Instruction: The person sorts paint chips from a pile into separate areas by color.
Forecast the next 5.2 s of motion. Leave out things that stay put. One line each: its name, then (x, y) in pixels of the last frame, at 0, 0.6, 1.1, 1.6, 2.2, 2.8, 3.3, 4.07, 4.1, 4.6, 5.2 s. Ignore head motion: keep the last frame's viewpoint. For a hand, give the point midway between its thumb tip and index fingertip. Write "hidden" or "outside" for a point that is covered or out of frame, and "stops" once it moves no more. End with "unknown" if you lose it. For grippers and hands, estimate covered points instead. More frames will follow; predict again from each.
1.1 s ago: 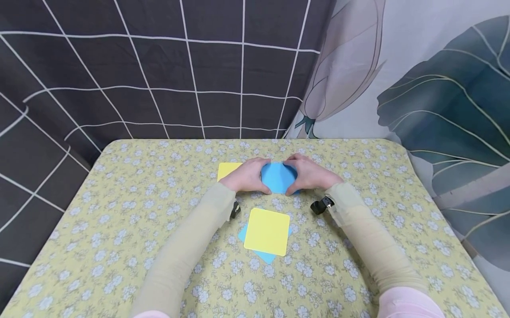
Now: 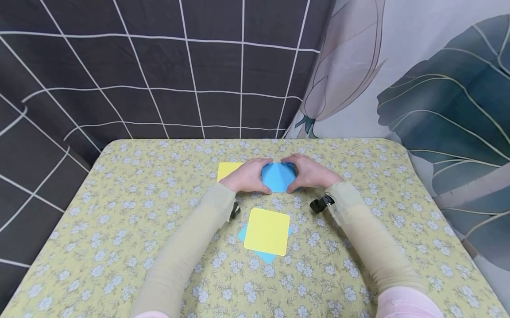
yellow square paint chip: (267, 231) (267, 231) (267, 231) (267, 231) (267, 231) (267, 232) (267, 231) (264, 218) (264, 217) (256, 203) (242, 181)
left hand: (276, 175) (277, 174) (270, 187) (267, 218) (264, 229) (265, 230) (264, 230) (258, 218) (257, 217) (248, 203) (235, 182)
right hand: (287, 175) (286, 171) (286, 182) (281, 201) (280, 222) (279, 234) (279, 235) (273, 220) (273, 219) (264, 204) (252, 183)

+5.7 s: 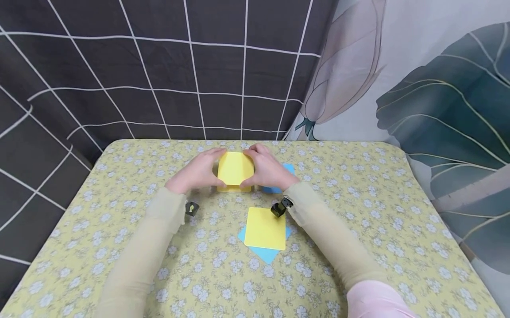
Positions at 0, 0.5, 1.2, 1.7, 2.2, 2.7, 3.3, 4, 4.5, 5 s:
left hand: (228, 168) (227, 175) (226, 176) (227, 176) (236, 182) (249, 197) (258, 223) unknown
right hand: (244, 169) (241, 175) (241, 176) (243, 173) (252, 177) (262, 188) (270, 211) (275, 231) stops

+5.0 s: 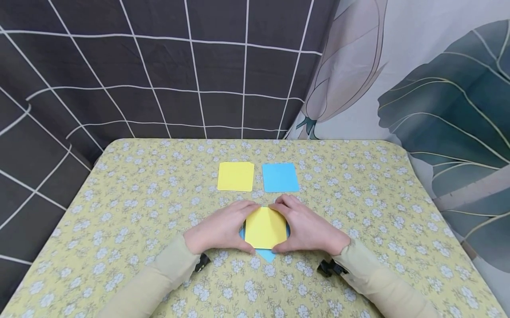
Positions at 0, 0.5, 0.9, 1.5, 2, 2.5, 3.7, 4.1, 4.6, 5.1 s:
yellow square paint chip: (265, 228) (261, 218) (256, 209) (242, 177) (237, 173) stops
blue square paint chip: (268, 254) (268, 254) (268, 254) (268, 254) (268, 254) (268, 254) (268, 254) (268, 254) (266, 235) (266, 236)
left hand: (261, 229) (256, 218) (248, 209) (235, 177) (230, 176) (230, 178) (246, 193) (258, 214) (265, 230) (265, 231)
right hand: (273, 230) (272, 220) (267, 210) (253, 177) (245, 174) (246, 177) (261, 184) (269, 203) (279, 226) (277, 240)

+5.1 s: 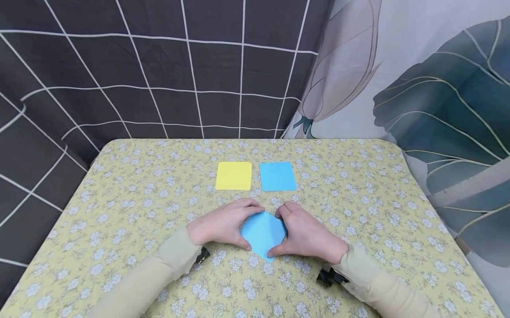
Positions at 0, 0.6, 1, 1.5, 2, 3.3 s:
blue square paint chip: (263, 233) (261, 232) (268, 221) (273, 199) (276, 182) (276, 176)
left hand: (263, 230) (262, 229) (262, 218) (266, 199) (269, 181) (273, 177)
right hand: (274, 239) (271, 238) (279, 222) (285, 200) (285, 183) (285, 176)

